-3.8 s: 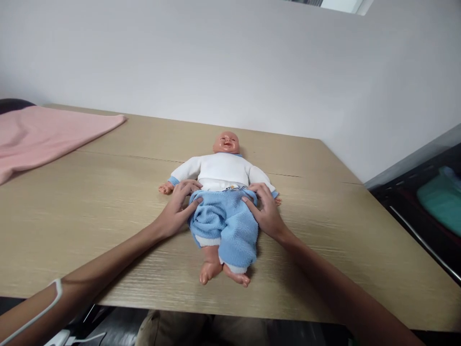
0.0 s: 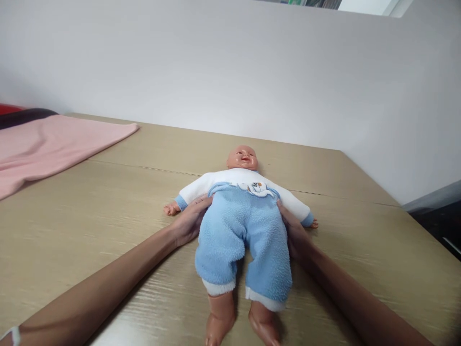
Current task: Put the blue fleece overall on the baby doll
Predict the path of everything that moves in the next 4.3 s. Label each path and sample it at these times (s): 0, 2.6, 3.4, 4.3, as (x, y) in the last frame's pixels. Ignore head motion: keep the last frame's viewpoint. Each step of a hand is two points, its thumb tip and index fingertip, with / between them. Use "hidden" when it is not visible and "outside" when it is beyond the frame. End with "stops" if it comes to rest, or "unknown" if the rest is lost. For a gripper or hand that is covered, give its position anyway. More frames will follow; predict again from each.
blue fleece overall: (243, 233) (243, 234) (240, 245) (237, 231)
left hand: (221, 197)/(221, 200) (215, 202)/(212, 204) (215, 191)/(215, 200) (209, 186)/(209, 190)
right hand: (274, 198)/(264, 201) (277, 199)/(272, 196) (270, 202)/(268, 211) (272, 196)/(273, 206)

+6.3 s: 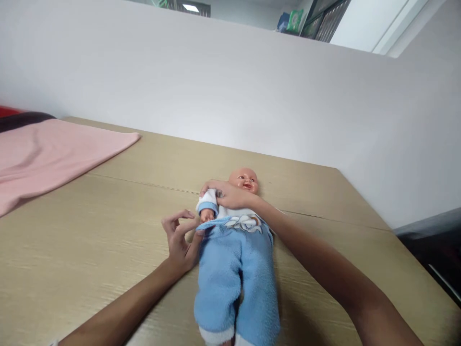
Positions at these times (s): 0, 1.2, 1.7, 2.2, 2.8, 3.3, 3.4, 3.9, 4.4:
blue fleece overall: (236, 267) (234, 262) (233, 258) (233, 259) (233, 260) stops
left hand: (200, 226)/(199, 223) (207, 195)/(205, 199) unknown
right hand: (214, 199)/(200, 196) (229, 201)/(232, 203) (234, 198)/(237, 202) (236, 198)/(239, 202) (236, 197)/(240, 201) (238, 203)/(242, 205) (243, 203)/(246, 206) (262, 217)/(262, 214) (303, 249)/(302, 235)

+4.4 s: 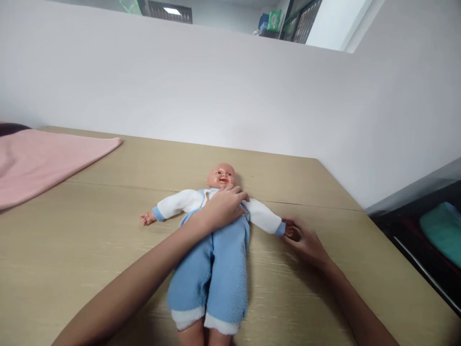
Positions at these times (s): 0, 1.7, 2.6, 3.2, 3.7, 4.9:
blue fleece overall: (212, 252) (211, 256) (209, 262) (213, 258) (213, 255) (216, 252)
left hand: (244, 210)/(246, 202) (248, 205)/(243, 205) (239, 193)/(241, 192) (231, 192)/(235, 191) (230, 199)/(228, 194) (192, 220)/(190, 220)
right hand: (281, 233)/(280, 221) (255, 212)/(255, 216) (244, 197)/(241, 200) (257, 226)/(247, 200) (264, 219)/(258, 202) (245, 219)/(247, 221)

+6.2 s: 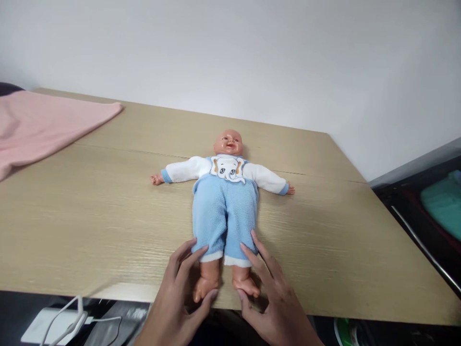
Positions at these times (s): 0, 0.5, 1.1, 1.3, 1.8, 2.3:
blue fleece overall: (225, 210) (225, 210) (225, 210) (225, 210) (225, 215) (215, 213)
baby doll: (226, 187) (226, 187) (225, 187) (223, 188) (222, 186) (217, 181)
left hand: (206, 281)/(205, 248) (195, 284)/(192, 247) (259, 187)/(261, 170) (262, 189)/(270, 173) (263, 157)/(262, 147) (230, 135)/(227, 132)
right hand: (248, 285)/(243, 248) (266, 276)/(275, 241) (274, 194)/(280, 179) (279, 191)/(286, 180) (282, 191)/(280, 181) (239, 186)/(236, 178)

